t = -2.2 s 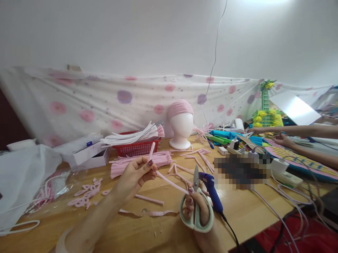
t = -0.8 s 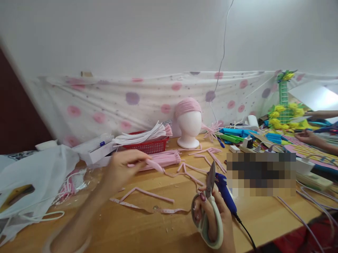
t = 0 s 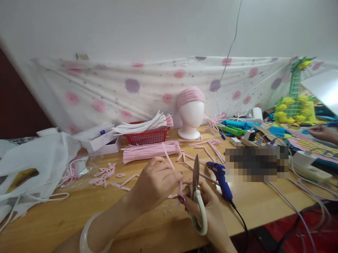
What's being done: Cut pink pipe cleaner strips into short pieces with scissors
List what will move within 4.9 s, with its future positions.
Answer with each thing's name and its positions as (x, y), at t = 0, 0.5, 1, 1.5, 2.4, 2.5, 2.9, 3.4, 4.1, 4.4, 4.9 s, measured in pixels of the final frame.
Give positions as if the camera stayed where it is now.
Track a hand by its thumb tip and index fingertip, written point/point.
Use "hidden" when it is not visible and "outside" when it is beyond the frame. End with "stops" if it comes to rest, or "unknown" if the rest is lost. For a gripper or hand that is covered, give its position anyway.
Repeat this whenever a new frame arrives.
scissors with pale handles: (196, 192) (200, 188) (200, 185) (189, 200) (204, 179) (203, 175) (202, 174) (201, 178) (202, 173) (205, 171) (192, 170)
pink pipe cleaner: (172, 167) (178, 175) (178, 169) (166, 160) (179, 165) (186, 172) (189, 175) (189, 174) (188, 177) (190, 179) (182, 178)
left hand: (178, 177)/(184, 180) (173, 174)/(181, 173) (183, 175)/(182, 177) (166, 156)/(165, 163) (179, 183)/(181, 185) (182, 187)/(185, 191) (182, 189)/(187, 190) (181, 187)/(185, 189) (180, 190)/(186, 187) (182, 193)/(189, 189) (183, 179)/(185, 177)
right hand: (178, 200)/(187, 186) (182, 193)/(191, 182) (184, 192)/(191, 180) (175, 206)/(175, 189) (188, 180)/(191, 175) (190, 175)/(192, 171) (187, 174)/(191, 168) (185, 177)/(189, 172) (188, 174)/(191, 169) (191, 172)/(195, 166) (184, 169)/(184, 168)

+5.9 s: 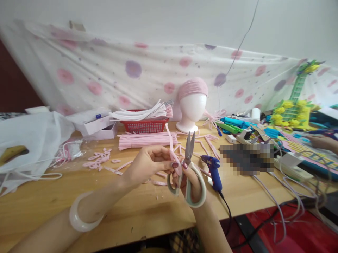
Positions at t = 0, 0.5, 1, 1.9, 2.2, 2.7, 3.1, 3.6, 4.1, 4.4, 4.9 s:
scissors with pale handles: (187, 167) (186, 168) (184, 170) (181, 170) (189, 177) (181, 181) (180, 180) (184, 181) stops
pink pipe cleaner: (173, 154) (173, 155) (173, 155) (169, 155) (157, 138) (159, 140) (160, 142) stops
left hand: (184, 168)/(177, 163) (182, 168)/(176, 161) (181, 164)/(176, 162) (174, 154)/(170, 157) (161, 134)/(158, 140) (165, 141)/(163, 148) (165, 142)/(164, 149) (166, 142)/(164, 151) (171, 146)/(165, 151) stops
right hand: (181, 162)/(177, 169) (180, 164)/(176, 169) (179, 166)/(177, 172) (178, 166)/(174, 171) (175, 178)/(176, 168) (169, 183)/(170, 171) (171, 181)/(171, 172) (170, 183)/(172, 175) (172, 181)/(174, 177) (174, 181)/(175, 177) (174, 180)/(176, 180)

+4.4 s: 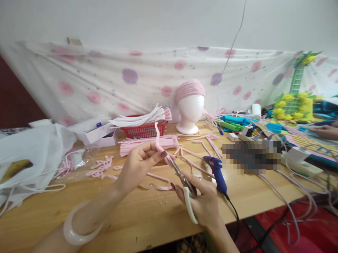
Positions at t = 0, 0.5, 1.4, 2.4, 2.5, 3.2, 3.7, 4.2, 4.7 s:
scissors with pale handles: (185, 183) (186, 184) (193, 182) (193, 173) (193, 179) (184, 183) (184, 183) (189, 185) (183, 188)
pink pipe cleaner: (160, 148) (160, 148) (157, 145) (165, 155) (164, 153) (159, 148) (159, 148) (158, 148) (163, 155)
left hand: (168, 152)/(165, 156) (167, 150)/(165, 156) (163, 145)/(160, 151) (172, 153)/(166, 158) (170, 150)/(167, 157) (163, 147)/(165, 155) stops
right hand: (176, 186)/(177, 181) (176, 185)/(178, 185) (181, 179)/(182, 173) (178, 173)/(179, 168) (176, 179)/(178, 172) (179, 183)/(179, 174) (179, 183)/(179, 175) (178, 185)/(179, 180) (174, 190)/(175, 186)

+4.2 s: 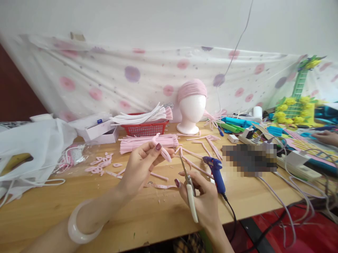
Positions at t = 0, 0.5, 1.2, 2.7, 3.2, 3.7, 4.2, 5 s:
scissors with pale handles: (189, 185) (182, 187) (183, 187) (189, 180) (184, 182) (184, 182) (187, 184) (188, 186)
pink pipe cleaner: (158, 146) (164, 153) (163, 153) (118, 142) (125, 139) (127, 139) (124, 130) (124, 138)
right hand: (177, 184)/(179, 179) (173, 189)/(174, 185) (173, 187)/(176, 186) (176, 183)/(175, 175) (173, 186)/(175, 182) (175, 184)/(176, 179) (176, 187)/(178, 179) (177, 186)/(179, 183)

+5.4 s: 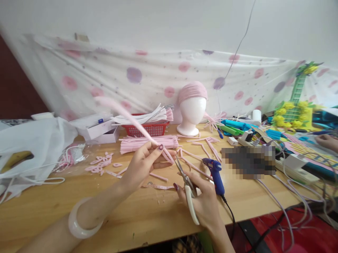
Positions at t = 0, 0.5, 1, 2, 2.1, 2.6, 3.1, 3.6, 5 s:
scissors with pale handles: (186, 184) (186, 184) (194, 173) (186, 173) (186, 173) (192, 172) (193, 173) (187, 182) (187, 180)
pink pipe cleaner: (140, 128) (140, 131) (171, 141) (196, 159) (196, 159) (183, 158) (155, 145) (131, 135) (135, 133)
left hand: (166, 146)/(163, 151) (168, 149)/(168, 152) (176, 163)/(173, 164) (172, 166)/(169, 170) (172, 166)/(170, 170) (169, 160)/(167, 163) (168, 157)/(167, 160) (164, 146)/(164, 151) (164, 146)/(164, 153)
right hand: (177, 186)/(179, 180) (177, 187)/(179, 184) (178, 176)/(183, 169) (182, 176)/(180, 168) (182, 177)/(180, 168) (178, 175)/(183, 169) (176, 175)/(183, 169) (177, 184)/(179, 175) (176, 183)/(181, 175)

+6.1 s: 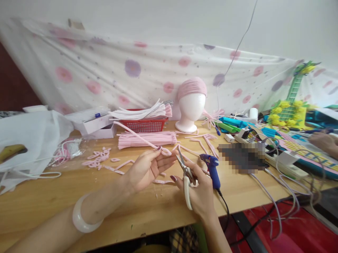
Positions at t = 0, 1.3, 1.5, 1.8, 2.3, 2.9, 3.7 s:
scissors with pale handles: (187, 174) (193, 176) (186, 179) (184, 182) (183, 180) (192, 178) (183, 178)
pink pipe cleaner: (143, 139) (135, 135) (128, 141) (126, 139) (125, 140) (136, 130) (129, 150)
left hand: (162, 151)/(169, 152) (164, 143)/(165, 148) (166, 144)/(170, 151) (167, 144)/(169, 150) (166, 144)/(168, 151) (165, 144)/(164, 148) (168, 144)/(168, 152)
right hand: (174, 177)/(180, 170) (179, 173)/(181, 169) (174, 180)/(175, 175) (173, 184)/(173, 179) (174, 182)/(174, 181) (178, 176)/(181, 170) (174, 179)/(175, 174)

